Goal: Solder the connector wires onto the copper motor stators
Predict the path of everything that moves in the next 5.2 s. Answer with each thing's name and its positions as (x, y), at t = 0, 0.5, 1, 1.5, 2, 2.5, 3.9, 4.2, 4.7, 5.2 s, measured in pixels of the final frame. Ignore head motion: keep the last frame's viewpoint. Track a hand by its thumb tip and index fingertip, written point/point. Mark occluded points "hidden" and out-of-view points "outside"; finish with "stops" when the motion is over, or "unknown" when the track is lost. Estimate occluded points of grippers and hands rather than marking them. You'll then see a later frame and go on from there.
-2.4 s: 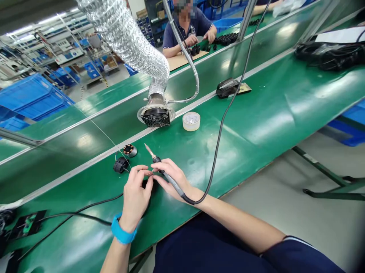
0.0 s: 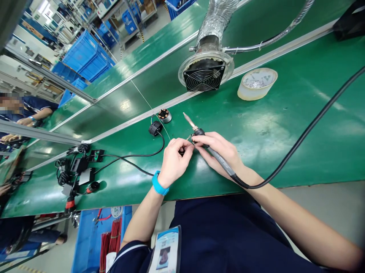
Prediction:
grey soldering iron: (214, 152) (258, 161) (257, 156) (256, 155) (259, 151) (232, 146) (228, 140) (233, 137) (231, 139) (223, 141)
copper-wound motor stator: (194, 141) (200, 138) (200, 138) (200, 138) (200, 138) (200, 138) (215, 136) (219, 134) (219, 134) (214, 138)
thin solder wire: (156, 115) (157, 115) (157, 115) (158, 114) (157, 115) (157, 115) (149, 102) (150, 98) stops
left hand: (192, 146)/(192, 151) (193, 142)/(193, 148) (192, 142)/(193, 147) (191, 142)/(192, 147) (191, 142)/(192, 147) (191, 141)/(192, 146) (198, 126)/(194, 132) (210, 131)/(199, 139) (201, 133)/(198, 127) (204, 135)/(200, 138)
right hand: (202, 145)/(193, 139) (227, 148)/(218, 151) (230, 144)/(218, 146) (228, 144)/(217, 147) (234, 138)/(222, 140) (217, 136)/(211, 129) (211, 141)/(214, 125) (217, 139)/(219, 123) (218, 139)/(216, 124) (216, 142)/(209, 131)

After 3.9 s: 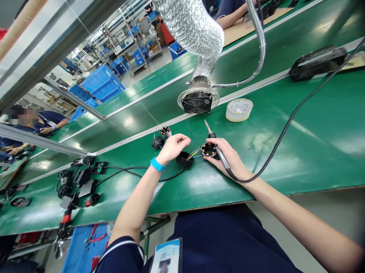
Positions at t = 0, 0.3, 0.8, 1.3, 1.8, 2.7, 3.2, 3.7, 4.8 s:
left hand: (194, 141)/(191, 146) (204, 145)/(196, 153) (197, 147)/(195, 142) (200, 149)/(197, 152) (197, 149)/(194, 157) (201, 155)/(195, 161) (203, 155)/(192, 159) (203, 152)/(192, 158) (202, 149)/(193, 157)

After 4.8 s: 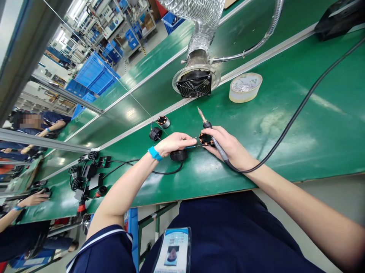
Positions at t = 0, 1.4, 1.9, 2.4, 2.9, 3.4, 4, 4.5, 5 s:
black connector cap with wires and cable: (179, 155) (178, 154) (179, 156) (180, 154) (182, 155) (182, 155) (186, 159) (183, 157) (184, 152)
left hand: (200, 138)/(191, 147) (196, 134)/(190, 149) (193, 147)/(188, 147) (195, 144)/(190, 148) (198, 136)/(194, 144) (198, 141)/(187, 144) (211, 145)/(202, 151) (201, 146)/(195, 152) (197, 139)/(190, 147)
right hand: (207, 144)/(201, 133) (206, 144)/(200, 134) (205, 145)/(200, 134) (206, 144)/(201, 133) (206, 144)/(201, 133) (206, 144)/(202, 132) (209, 144)/(199, 135) (208, 143)/(202, 132) (196, 147)/(199, 131)

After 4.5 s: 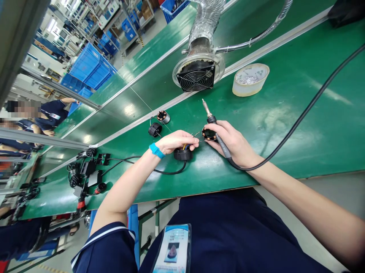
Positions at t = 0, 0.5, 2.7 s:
copper-wound motor stator: (209, 133) (203, 136) (191, 129)
black connector cap with wires and cable: (183, 154) (184, 149) (179, 144)
left hand: (203, 142)/(196, 148) (199, 135)/(191, 144) (136, 148)/(135, 144)
right hand: (210, 139)/(203, 128) (197, 143)/(200, 126) (199, 135)/(196, 117)

